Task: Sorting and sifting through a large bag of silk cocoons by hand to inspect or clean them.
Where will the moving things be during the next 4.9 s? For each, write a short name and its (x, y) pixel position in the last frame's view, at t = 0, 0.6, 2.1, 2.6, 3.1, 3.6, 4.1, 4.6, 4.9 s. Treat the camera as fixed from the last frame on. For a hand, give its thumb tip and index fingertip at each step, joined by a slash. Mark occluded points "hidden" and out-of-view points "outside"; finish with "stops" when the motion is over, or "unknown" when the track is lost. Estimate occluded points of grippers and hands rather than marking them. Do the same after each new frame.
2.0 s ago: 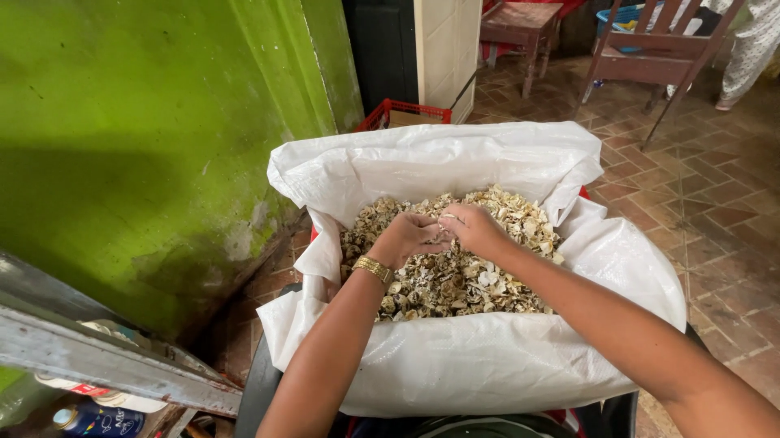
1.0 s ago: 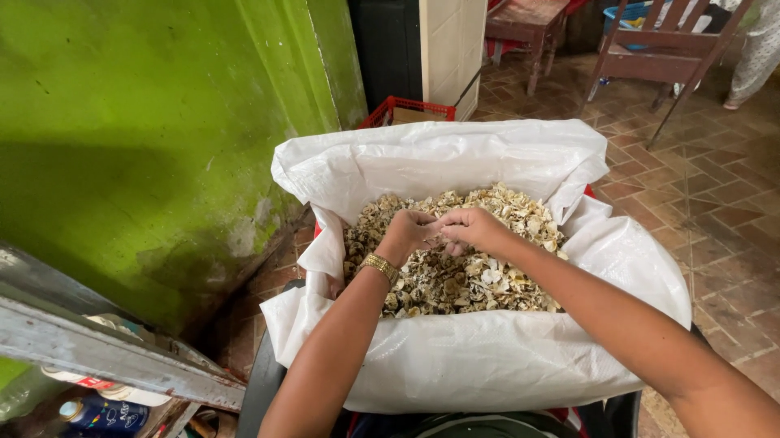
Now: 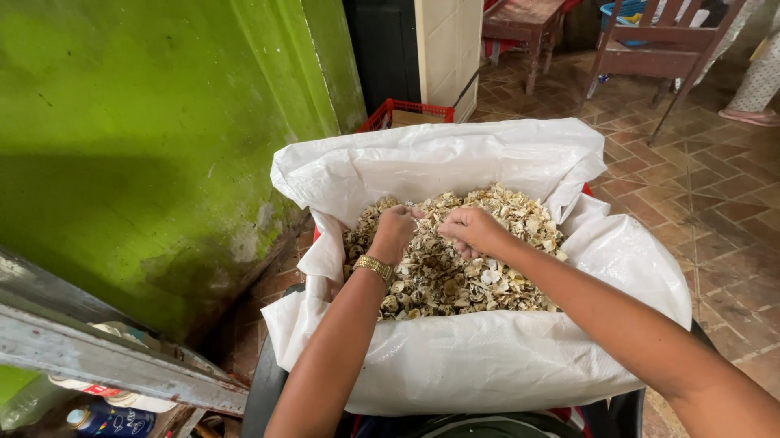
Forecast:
left hand: (406, 212)/(422, 218) (417, 219)/(423, 226) (457, 240)/(448, 220) (436, 219)/(426, 214) (452, 211)/(446, 233) (427, 211)/(431, 224) (434, 213)/(434, 220) (418, 204)/(414, 205) (440, 225)/(441, 217)
right hand: (445, 230)/(447, 237) (437, 264)/(427, 254) (454, 230)/(451, 244) (442, 231)/(435, 218) (452, 221)/(452, 232) (439, 230)/(436, 222) (434, 234)/(435, 226) (449, 261)/(444, 257) (444, 231)/(446, 222)

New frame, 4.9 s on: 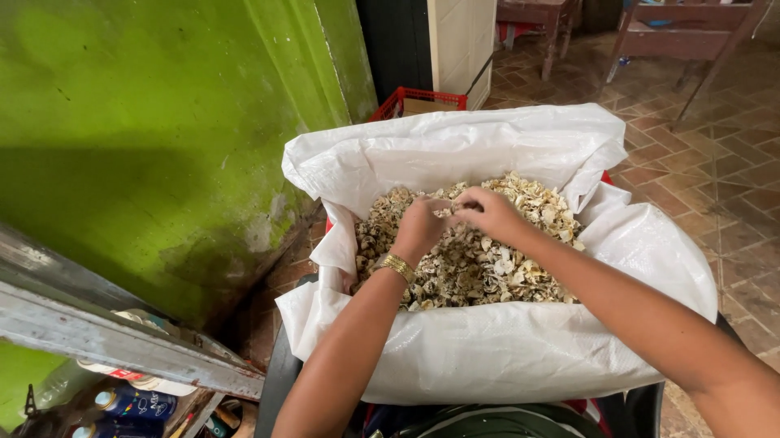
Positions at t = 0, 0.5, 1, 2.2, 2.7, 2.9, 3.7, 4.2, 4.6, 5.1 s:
clump of beige cocoon pieces: (448, 212) (459, 210) (449, 210) (455, 196) (441, 196) hidden hidden hidden hidden hidden
left hand: (451, 215)/(452, 207) (450, 220)/(452, 214) (444, 201)/(447, 210) (448, 197)/(447, 200) (441, 196)/(434, 212) (431, 229)/(426, 223) (434, 223)/(436, 209) (449, 220)/(427, 211) (471, 189)/(450, 206) (440, 217)/(424, 201)
right hand: (456, 221)/(457, 212) (461, 209)/(461, 215) (448, 212)/(447, 200) (462, 200)/(465, 206) (455, 219)/(442, 205) (468, 262)/(452, 241) (451, 190)/(465, 183) (462, 208)/(460, 185) (467, 174)/(484, 215) (468, 193)/(456, 206)

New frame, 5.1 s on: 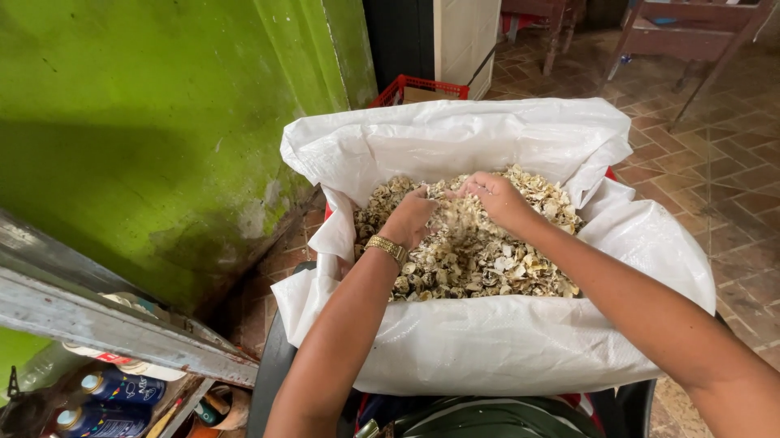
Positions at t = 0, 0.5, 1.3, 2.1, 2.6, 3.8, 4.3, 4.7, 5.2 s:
clump of beige cocoon pieces: hidden hidden hidden hidden hidden hidden hidden (448, 263) (455, 208)
left hand: (441, 208)/(425, 191) (442, 197)/(447, 206) (438, 199)/(445, 196) (431, 199)/(438, 195) (439, 205)/(431, 188) (444, 257)/(432, 254) (430, 223)/(425, 234) (434, 213)/(430, 212) (450, 197)/(445, 204)
right hand: (471, 184)/(457, 197) (466, 191)/(460, 188) (462, 203)/(456, 186) (468, 198)/(450, 196) (462, 198)/(461, 196) (461, 204)/(480, 215) (460, 310)/(447, 291) (457, 287)/(447, 270) (454, 223)/(454, 205)

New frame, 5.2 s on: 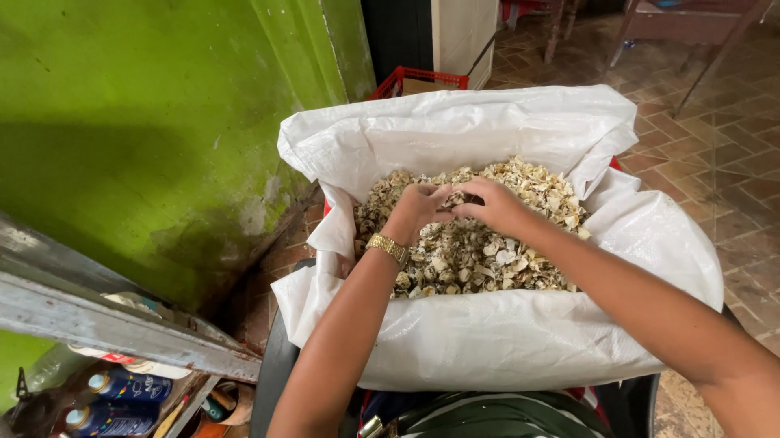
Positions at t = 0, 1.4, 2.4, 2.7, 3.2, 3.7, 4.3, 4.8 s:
clump of beige cocoon pieces: (455, 200) (457, 196) (431, 191) (441, 186) (431, 185) stops
left hand: (449, 188)/(444, 196) (459, 185)/(461, 186) (426, 172)/(438, 173) (438, 175)/(444, 170) (421, 167)/(429, 171) stops
right hand: (454, 215)/(454, 196) (457, 206)/(460, 195) (433, 191)/(429, 189) (439, 180)/(437, 179) (428, 184)/(430, 182) (423, 182)/(423, 171) (428, 179)/(427, 174) (430, 172)/(429, 170)

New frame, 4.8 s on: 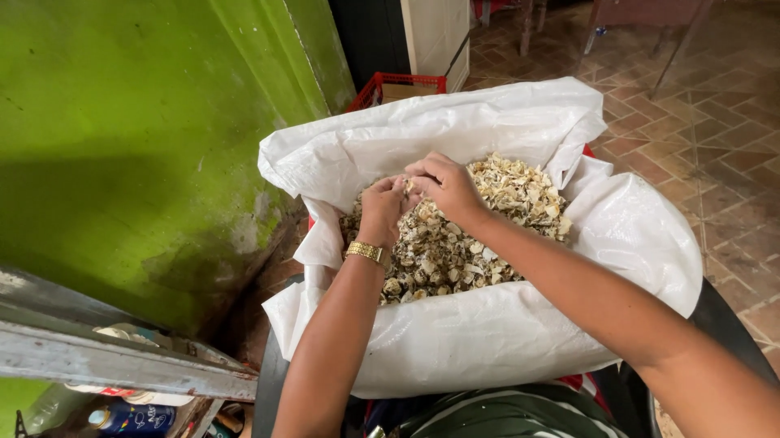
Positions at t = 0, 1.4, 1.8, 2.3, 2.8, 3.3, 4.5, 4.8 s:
clump of beige cocoon pieces: (409, 187) (420, 186) (414, 178) (419, 185) (422, 183) (420, 174) hidden hidden
left hand: (401, 177)/(408, 174) (413, 174)/(421, 174) (404, 171)/(414, 188) (414, 171)/(422, 186) (415, 183)/(418, 196) (419, 182)/(415, 191) (405, 187)/(410, 195) (408, 218)/(407, 222)
right hand: (408, 181)/(407, 179) (410, 176)/(414, 172) (403, 183)/(407, 176) (419, 173)/(426, 185) (418, 174)/(424, 183) (427, 174)/(418, 167) (407, 255)/(400, 249) (434, 217)/(431, 217)

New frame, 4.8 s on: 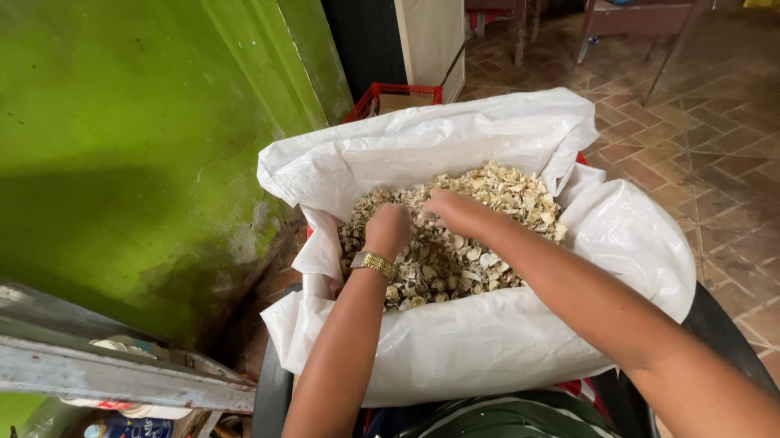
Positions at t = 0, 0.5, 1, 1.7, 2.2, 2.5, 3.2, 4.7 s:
clump of beige cocoon pieces: hidden (422, 211) (411, 202) (419, 201) (421, 196) (420, 199) (427, 189) (425, 203)
left hand: (406, 224)/(405, 228) (429, 219)/(416, 221) (409, 200)/(411, 214) (416, 208)/(414, 213) (421, 189)/(426, 191) (418, 189)/(420, 192) (434, 194)/(431, 185) (413, 208)/(420, 212)
right hand: (432, 222)/(429, 223) (420, 206)/(416, 208) (417, 196)/(402, 194) (421, 189)/(421, 204) (421, 200)/(416, 190) (419, 196)/(416, 196) (428, 181)/(426, 183) (434, 201)/(425, 202)

